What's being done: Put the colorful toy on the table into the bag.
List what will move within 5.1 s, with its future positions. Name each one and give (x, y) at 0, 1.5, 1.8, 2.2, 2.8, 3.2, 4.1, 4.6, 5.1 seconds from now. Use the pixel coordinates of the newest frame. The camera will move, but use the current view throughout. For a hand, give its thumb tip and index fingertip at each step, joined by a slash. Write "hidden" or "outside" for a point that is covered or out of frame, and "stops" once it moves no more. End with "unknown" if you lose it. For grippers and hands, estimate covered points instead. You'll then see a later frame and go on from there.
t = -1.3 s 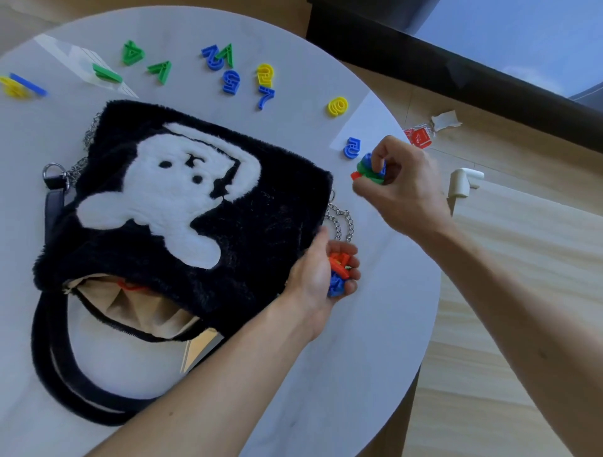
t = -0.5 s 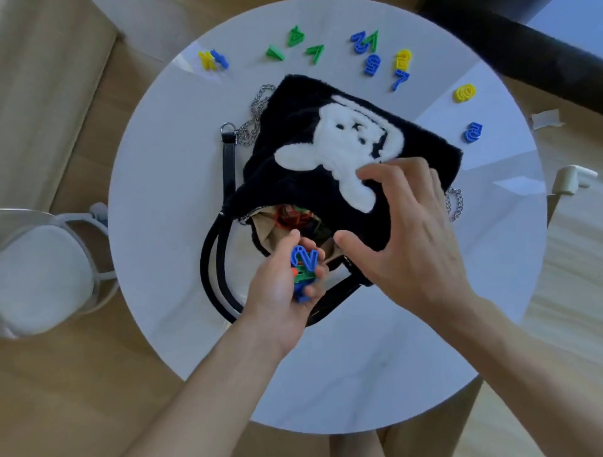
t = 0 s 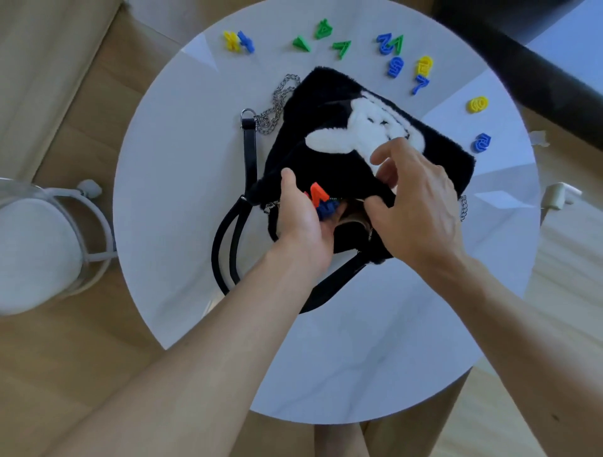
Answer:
black furry bag with white rabbit: (363, 160) (357, 180) stops
blue and yellow toy symbols: (238, 41) (238, 41) (255, 39) (258, 49) (277, 32) (297, 29) (348, 23) (336, 35) hidden
bunch of green toy numbers: (321, 41) (321, 41) (321, 41) (317, 42) (329, 49) (332, 16) (337, 31) (329, 42) (342, 16)
bunch of blue, yellow and green toy numbers: (410, 66) (410, 66) (410, 66) (410, 66) (410, 66) (410, 66) (410, 66) (388, 53) outside
blue toy number 2: (384, 43) (384, 43) (384, 43) (384, 43) (384, 43) (384, 43) (384, 43) (384, 43) (385, 28)
left hand: (294, 166)/(326, 174) (252, 48)/(243, 30) (258, 43)/(251, 40) (255, 45)/(257, 48) (282, 38)/(286, 45) outside/(359, 1) (344, 1)/(359, 6) (333, 13)/(347, 21) outside
right hand: (379, 200)/(377, 165) (294, 58)/(340, 17) (283, 44)/(322, 13) (322, 44)/(312, 37) (335, 52)/(324, 46) (331, 21)/(314, 3) (375, 77)/(420, 35) (383, 62)/(383, 42) (349, 14)/outside

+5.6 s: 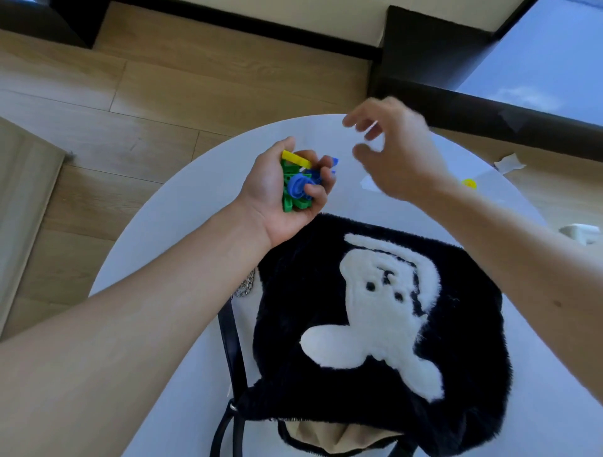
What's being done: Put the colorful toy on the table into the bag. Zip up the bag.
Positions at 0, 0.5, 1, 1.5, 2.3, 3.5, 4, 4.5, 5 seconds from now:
bunch of green toy numbers: (293, 188) (293, 202) (386, 262) (422, 292) (472, 384) (359, 416) hidden hidden hidden
bunch of blue, yellow and green toy numbers: (301, 177) (306, 189) (421, 257) (465, 283) (524, 387) (341, 442) hidden hidden hidden
blue toy number 2: (342, 146) (344, 136) (417, 213) (453, 247) (505, 333) hidden hidden hidden hidden
blue toy number 5: (488, 223) (488, 223) (488, 223) (485, 213) (569, 231) hidden hidden hidden hidden
yellow toy number 0: (469, 184) (469, 184) (469, 184) (469, 184) (563, 282) hidden hidden hidden hidden
left hand: (298, 143)/(314, 160) (306, 156)/(321, 173) (418, 190)/(432, 219) (456, 211)/(463, 240) (491, 286)/(519, 327) (310, 402)/(333, 364) outside/(332, 398) (270, 439)/(255, 392) (246, 404)/(229, 433)
right hand: (357, 140)/(346, 119) (340, 141)/(351, 119) (430, 216)/(437, 198) (483, 221)/(486, 203) (566, 260)/(571, 205) outside outside outside outside

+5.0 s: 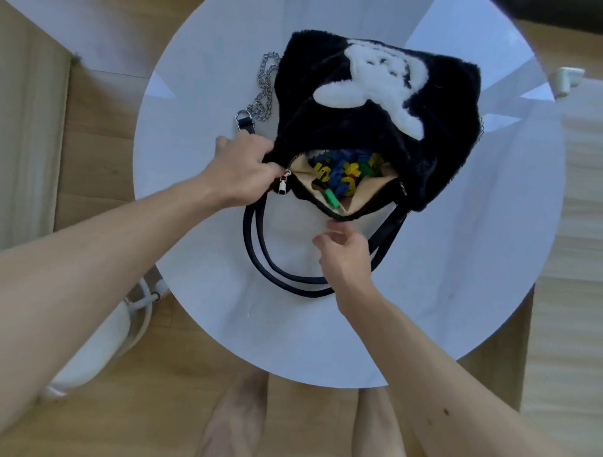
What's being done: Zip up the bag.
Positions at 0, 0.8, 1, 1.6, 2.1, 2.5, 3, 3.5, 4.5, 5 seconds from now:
left hand: (277, 163)/(267, 173) (308, 156)/(295, 167) (309, 157)/(297, 170) (272, 137)/(256, 146) (268, 148)/(256, 158) (307, 167)/(298, 138) (381, 173)/(396, 145) (393, 164)/(400, 157) (396, 169)/(406, 152) (365, 165)/(370, 106)
right hand: (318, 235)/(323, 222) (294, 178)/(307, 186) (309, 167)/(309, 176) (415, 183)/(415, 200) (437, 179)/(430, 171) (467, 174)/(458, 186) (397, 203)/(402, 193) (392, 171)/(390, 182) (416, 210)/(403, 223) (409, 139)/(435, 97)

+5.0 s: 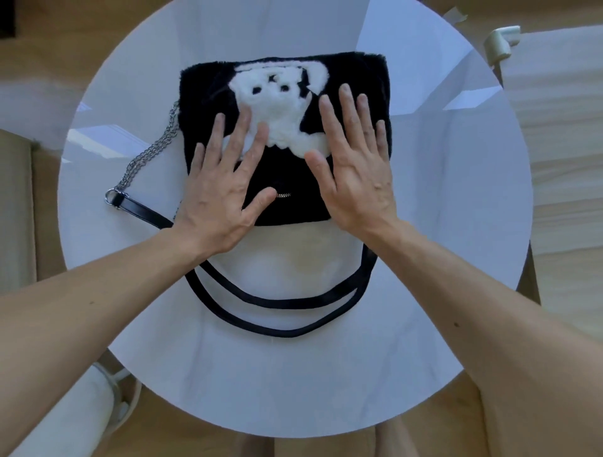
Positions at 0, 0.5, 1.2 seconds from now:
left hand: (277, 188)/(263, 126) (281, 149)/(263, 88) (273, 193)/(273, 126)
right hand: (313, 149)/(330, 100) (295, 134)/(310, 89) (362, 162)/(392, 122)

